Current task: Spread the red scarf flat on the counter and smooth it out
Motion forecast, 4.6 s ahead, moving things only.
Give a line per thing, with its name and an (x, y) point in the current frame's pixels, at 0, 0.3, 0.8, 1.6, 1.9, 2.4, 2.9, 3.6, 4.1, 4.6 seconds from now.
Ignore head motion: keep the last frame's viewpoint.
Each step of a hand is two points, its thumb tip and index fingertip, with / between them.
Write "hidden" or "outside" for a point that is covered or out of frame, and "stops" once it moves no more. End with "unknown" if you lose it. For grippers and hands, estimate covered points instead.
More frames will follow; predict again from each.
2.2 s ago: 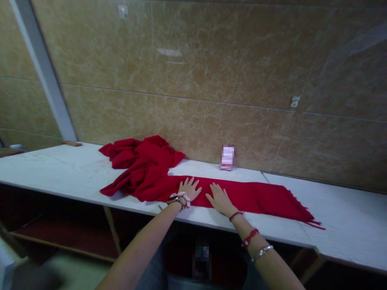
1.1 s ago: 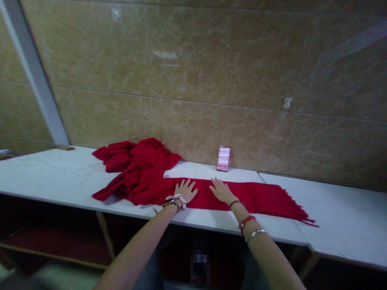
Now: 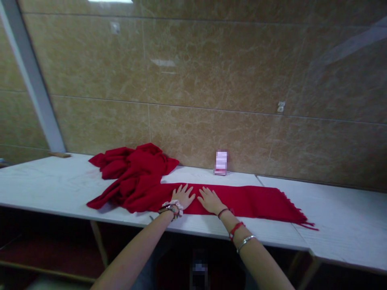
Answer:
left hand: (194, 194)/(192, 187) (194, 194)/(192, 187) (194, 194)/(192, 187) (195, 194)/(192, 187) (195, 194)/(193, 187) (195, 194)/(192, 187) (195, 194)/(193, 187) (195, 194)/(193, 187) (205, 193)/(207, 186) (208, 196)/(207, 188)
right hand: (199, 197)/(200, 189) (224, 195)/(223, 189) (210, 195)/(210, 187) (206, 198)/(206, 190) (219, 200)/(218, 193) (208, 200)/(209, 191) (231, 201)/(229, 194) (234, 204)/(230, 195) (235, 195)/(235, 187) (268, 192)/(266, 189)

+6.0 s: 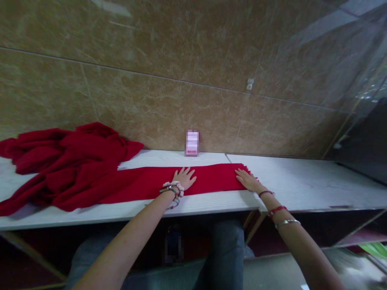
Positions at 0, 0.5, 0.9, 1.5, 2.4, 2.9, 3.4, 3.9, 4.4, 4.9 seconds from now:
red fringed scarf: (154, 182) (154, 182) (158, 185) (161, 183) (165, 178) (189, 176) (186, 180) (193, 188) (195, 188) (196, 193)
left hand: (196, 178)/(194, 171) (172, 173)/(175, 170) (166, 174)/(169, 171) (174, 167)/(175, 169) (185, 159)/(187, 158) (218, 139)/(219, 138) unknown
right hand: (237, 177)/(235, 172) (193, 185)/(191, 178) (178, 198)/(175, 195) (177, 194)/(177, 195) (191, 183)/(190, 185) (237, 159)/(233, 159) (260, 182)/(255, 181) (261, 181)/(256, 181) (248, 171)/(244, 168) (239, 170)/(237, 165)

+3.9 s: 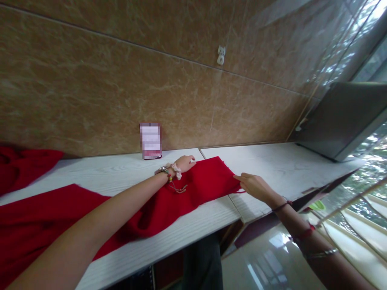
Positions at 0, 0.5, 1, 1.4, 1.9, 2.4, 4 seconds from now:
red fringed scarf: (151, 216) (149, 220) (153, 221) (116, 232) outside outside outside
left hand: (195, 164)/(195, 162) (202, 170)/(201, 162) (205, 181)/(200, 168) (183, 184)/(182, 169) (59, 235)/(78, 205) (34, 226)/(30, 202) outside
right hand: (241, 182)/(235, 182) (226, 173)/(221, 168) (215, 170)/(213, 163) (198, 174)/(196, 165) (177, 182)/(175, 171) (155, 201)/(152, 187) (150, 209)/(146, 202)

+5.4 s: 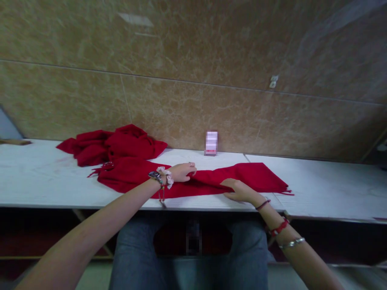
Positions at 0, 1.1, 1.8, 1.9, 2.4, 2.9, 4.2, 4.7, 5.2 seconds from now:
red fringed scarf: (197, 182) (188, 176) (187, 176) (187, 176) (188, 174) (184, 179) (199, 185) (202, 185) (201, 182)
left hand: (188, 177)/(193, 179) (209, 190)/(214, 186) (207, 186)/(211, 189) (207, 188)/(212, 190) (219, 192)/(223, 187) (222, 185)/(227, 182) (213, 172)/(217, 175) (216, 173)/(217, 175) (212, 166)/(214, 166)
right hand: (225, 193)/(218, 186) (235, 186)/(231, 184) (238, 187)/(234, 189) (239, 188)/(234, 190) (238, 190)/(230, 190) (240, 190)/(231, 190) (232, 190)/(226, 191) stops

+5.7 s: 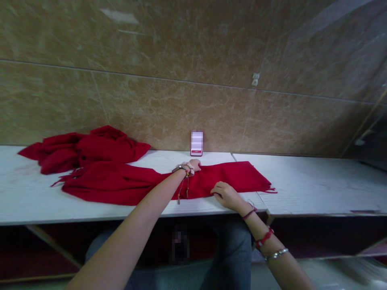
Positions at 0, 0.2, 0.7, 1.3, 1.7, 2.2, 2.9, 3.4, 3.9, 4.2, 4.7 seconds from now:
red fringed scarf: (184, 185) (185, 186) (170, 181) (175, 185) (172, 188) (174, 190) (175, 191) (175, 187) (174, 188) (169, 188) (169, 189)
left hand: (199, 170)/(199, 168) (198, 169)/(202, 165) (209, 178)/(213, 173) (174, 176)/(178, 175) (174, 179)/(176, 178) (175, 181)/(180, 181) (174, 182)/(175, 183) (174, 173)/(175, 171) (171, 177)/(174, 172) (147, 181)/(153, 173) (130, 181)/(141, 171)
right hand: (215, 193)/(210, 196) (215, 193)/(210, 195) (215, 193)/(210, 196) (214, 194)/(210, 196) (215, 194)/(210, 196) (206, 193)/(207, 196) (189, 202)/(186, 199) (188, 202)/(186, 199) (186, 199)/(185, 199) (177, 195)/(174, 194) (180, 193)/(176, 191)

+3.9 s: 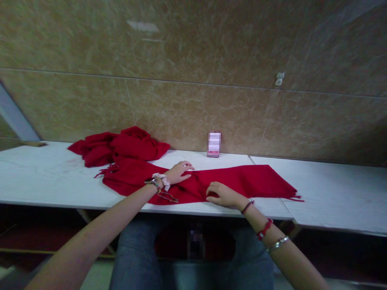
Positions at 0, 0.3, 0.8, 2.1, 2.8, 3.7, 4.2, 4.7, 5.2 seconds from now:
red fringed scarf: (195, 186) (190, 186) (189, 186) (191, 185) (193, 183) (193, 185) (189, 180) stops
left hand: (191, 175)/(194, 170) (170, 178)/(175, 170) (155, 176)/(164, 168) (164, 190)/(175, 186) (175, 183)/(179, 183) (180, 193)/(186, 190) (212, 191)/(214, 190) (212, 188)/(211, 190) (209, 189)/(211, 191)
right hand: (207, 198)/(206, 197) (198, 193)/(194, 191) (200, 191)/(196, 189) (208, 197)/(204, 196) (215, 198)/(209, 193) (225, 195)/(220, 191) (229, 193)/(225, 187) (231, 189)/(229, 190) (232, 190)/(230, 191)

